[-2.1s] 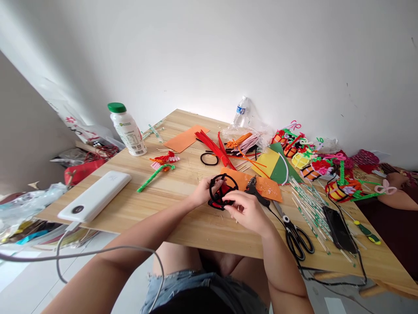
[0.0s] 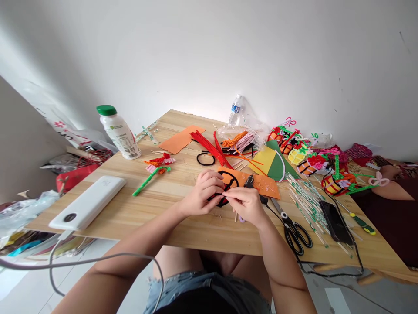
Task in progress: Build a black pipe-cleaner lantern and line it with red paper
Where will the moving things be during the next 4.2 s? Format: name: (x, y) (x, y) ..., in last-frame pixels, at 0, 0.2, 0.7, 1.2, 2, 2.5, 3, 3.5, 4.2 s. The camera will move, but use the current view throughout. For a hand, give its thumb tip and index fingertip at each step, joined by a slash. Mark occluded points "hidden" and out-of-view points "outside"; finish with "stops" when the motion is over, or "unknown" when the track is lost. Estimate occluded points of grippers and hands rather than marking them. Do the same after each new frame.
right hand: (227, 195)/(220, 196) (229, 196)/(220, 196) (230, 202)/(222, 202) (227, 204)/(227, 200) (227, 201)/(226, 201) stops

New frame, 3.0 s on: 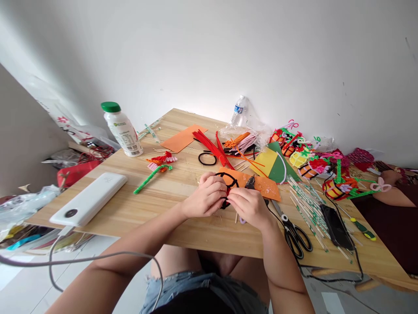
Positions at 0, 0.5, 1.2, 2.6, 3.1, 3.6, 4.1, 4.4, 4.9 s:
black pipe-cleaner lantern with red paper lining: (225, 190) (225, 190) (224, 190) (223, 196) (221, 194) (215, 194) stops
left hand: (223, 199)/(229, 197) (223, 200)/(228, 199) (222, 199)/(228, 198) (215, 184)/(224, 176) (223, 183)/(223, 175) (221, 179)/(219, 176) (221, 178)/(221, 175) (222, 181)/(222, 177) (219, 177)/(219, 174)
right hand: (230, 199)/(226, 200) (231, 200)/(226, 203) (231, 201)/(225, 201) (235, 184)/(233, 179) (232, 181)/(229, 176) (218, 174)/(216, 172) (220, 171)/(219, 172) stops

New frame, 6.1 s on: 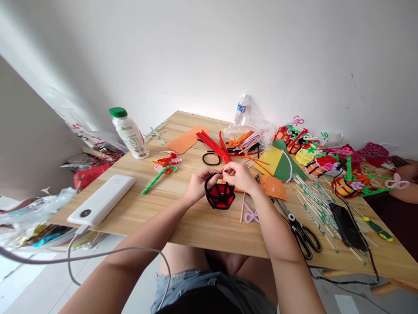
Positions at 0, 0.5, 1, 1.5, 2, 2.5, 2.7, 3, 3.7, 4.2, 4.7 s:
left hand: (222, 176)/(219, 174) (221, 174)/(218, 171) (223, 177)/(221, 176) (221, 173)/(218, 176) (219, 184)/(224, 178) (220, 184)/(224, 187) (220, 186)/(221, 190) (220, 185)/(220, 191) (223, 185)/(220, 184) (224, 181)/(221, 182) (225, 180)/(219, 183)
right hand: (223, 175)/(222, 175) (225, 174)/(224, 174) (226, 173)/(222, 173) (225, 172)/(223, 174) (229, 177)/(229, 179) (226, 178)/(224, 179) (223, 177)/(221, 180) (221, 177)/(220, 185) (226, 176)/(220, 175) stops

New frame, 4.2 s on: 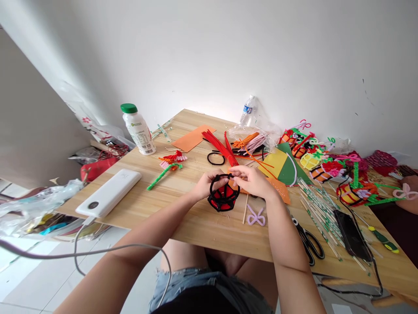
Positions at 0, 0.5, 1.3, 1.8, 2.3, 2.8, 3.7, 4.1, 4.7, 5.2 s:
left hand: (229, 182)/(226, 182) (230, 181)/(223, 183) (228, 179)/(227, 176) (229, 180)/(226, 176) (229, 180)/(226, 178) (227, 178)/(225, 177) (226, 177)/(224, 176) (227, 178)/(225, 177) (227, 179)/(225, 178) (225, 172)/(220, 172)
right hand: (234, 179)/(227, 171) (231, 176)/(227, 173) (230, 173)/(228, 174) (228, 173)/(225, 174) (228, 174)/(225, 175) (226, 173)/(225, 171) (230, 175)/(224, 173) (230, 175)/(227, 179) (227, 179)/(231, 183) (231, 175)/(231, 175)

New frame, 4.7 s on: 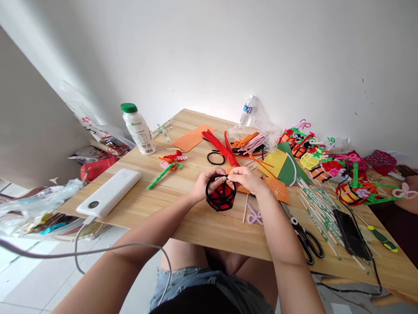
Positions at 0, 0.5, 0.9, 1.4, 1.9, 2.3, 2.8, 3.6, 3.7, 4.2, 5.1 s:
black pipe-cleaner lantern with red paper lining: (221, 194) (222, 189) (223, 189) (233, 189) (228, 192) (232, 192) (230, 194) stops
left hand: (227, 178)/(225, 177) (226, 172)/(220, 172) (226, 173)/(221, 171) (224, 190)/(231, 166) (222, 173)/(231, 176) (222, 172)/(232, 178) (228, 178)/(229, 182) (231, 183)/(226, 181) (231, 183)/(226, 182) stops
right hand: (227, 178)/(231, 182) (231, 174)/(231, 175) (233, 177)/(232, 175) (237, 171)/(236, 170) (230, 173)/(228, 173) (231, 174)/(229, 173) (232, 176)/(228, 176) (229, 177)/(225, 176) (229, 177)/(226, 177) (229, 177)/(225, 174) (233, 179)/(230, 182)

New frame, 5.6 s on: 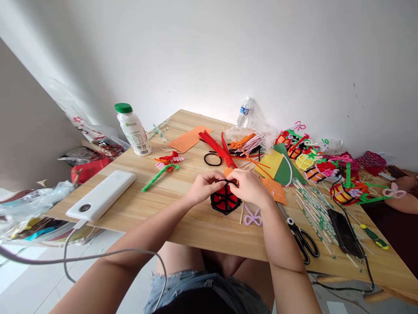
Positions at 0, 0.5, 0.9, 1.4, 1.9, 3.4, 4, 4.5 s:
black pipe-cleaner lantern with red paper lining: (225, 197) (225, 194) (224, 195) (223, 196) (225, 188) stops
left hand: (227, 184)/(224, 183) (225, 183)/(225, 182) (224, 182)/(225, 182) (224, 179)/(221, 179) (217, 170)/(216, 179) (221, 174)/(221, 171) (213, 166)/(221, 173) (218, 174)/(221, 178)
right hand: (231, 182)/(227, 183) (227, 181)/(227, 182) (226, 181)/(228, 186) (227, 177)/(225, 179) (233, 175)/(228, 174) (226, 173)/(223, 168) (224, 174)/(223, 171) (225, 174)/(222, 171)

